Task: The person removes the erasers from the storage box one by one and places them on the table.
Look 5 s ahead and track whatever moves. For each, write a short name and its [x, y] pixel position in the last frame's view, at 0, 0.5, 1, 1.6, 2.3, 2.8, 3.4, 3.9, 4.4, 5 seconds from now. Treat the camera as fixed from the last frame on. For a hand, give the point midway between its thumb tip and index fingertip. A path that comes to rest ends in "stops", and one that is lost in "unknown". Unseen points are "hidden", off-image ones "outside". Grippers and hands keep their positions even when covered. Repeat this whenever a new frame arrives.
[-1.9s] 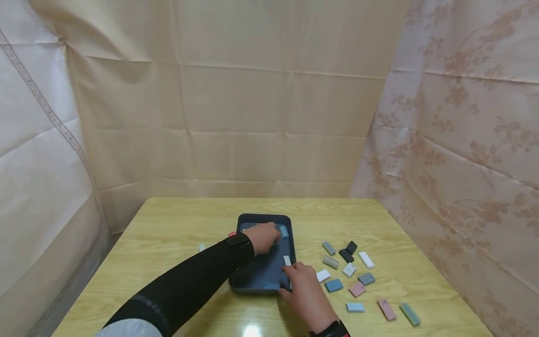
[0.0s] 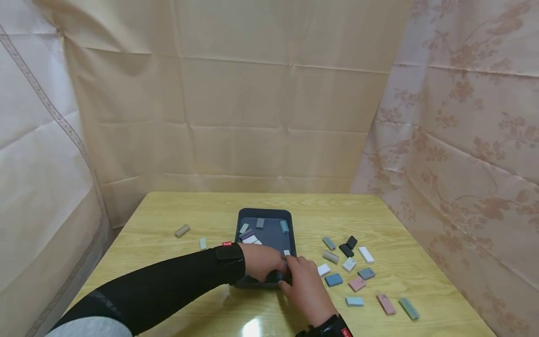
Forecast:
blue eraser: [279, 274] [285, 267] [263, 246] [236, 236] [208, 225] stops
small off-white eraser: [286, 253] [286, 253] [286, 253] [286, 253] [288, 254] hidden hidden hidden [224, 234] [224, 234]
small pale green eraser: hidden hidden [288, 277] [288, 277] [288, 277] [288, 277] [288, 277] [288, 277] [287, 277] [257, 240]
left hand: [275, 279] [274, 279] [265, 251] [213, 222] [291, 255] [287, 258] [233, 223] [235, 224] [286, 275] [282, 276]
right hand: [282, 271] [283, 271] [282, 271] [285, 269] [288, 260] stops

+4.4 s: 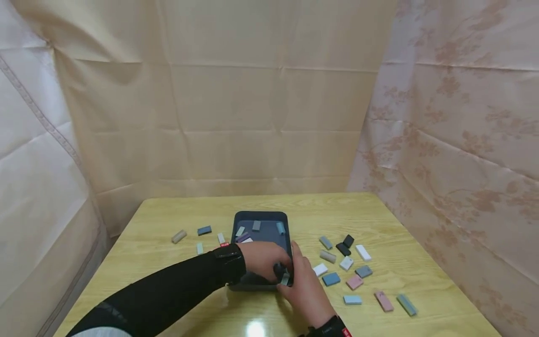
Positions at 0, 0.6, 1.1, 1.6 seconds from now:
small pale green eraser: [285, 278] [253, 242] [232, 218] hidden
left hand: [283, 276] [279, 278] [235, 225] unknown

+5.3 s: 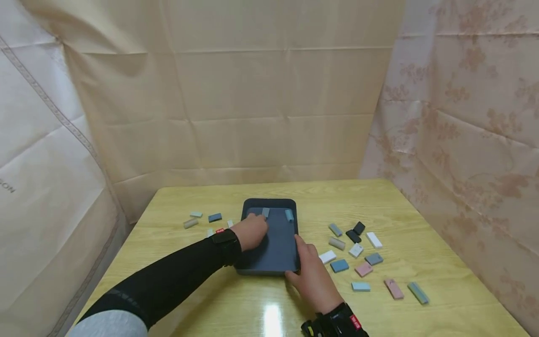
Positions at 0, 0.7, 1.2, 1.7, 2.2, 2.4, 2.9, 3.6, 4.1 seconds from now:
white eraser: [235, 228] [208, 225] [199, 232] [190, 240] [190, 240] [190, 240] [190, 240] [190, 240] hidden
purple eraser: [252, 225] [252, 225] [252, 225] hidden hidden hidden hidden [181, 231] hidden
left hand: [264, 236] [213, 227] [200, 236] [260, 226] [261, 239] [269, 250] [260, 238] [188, 229] unknown

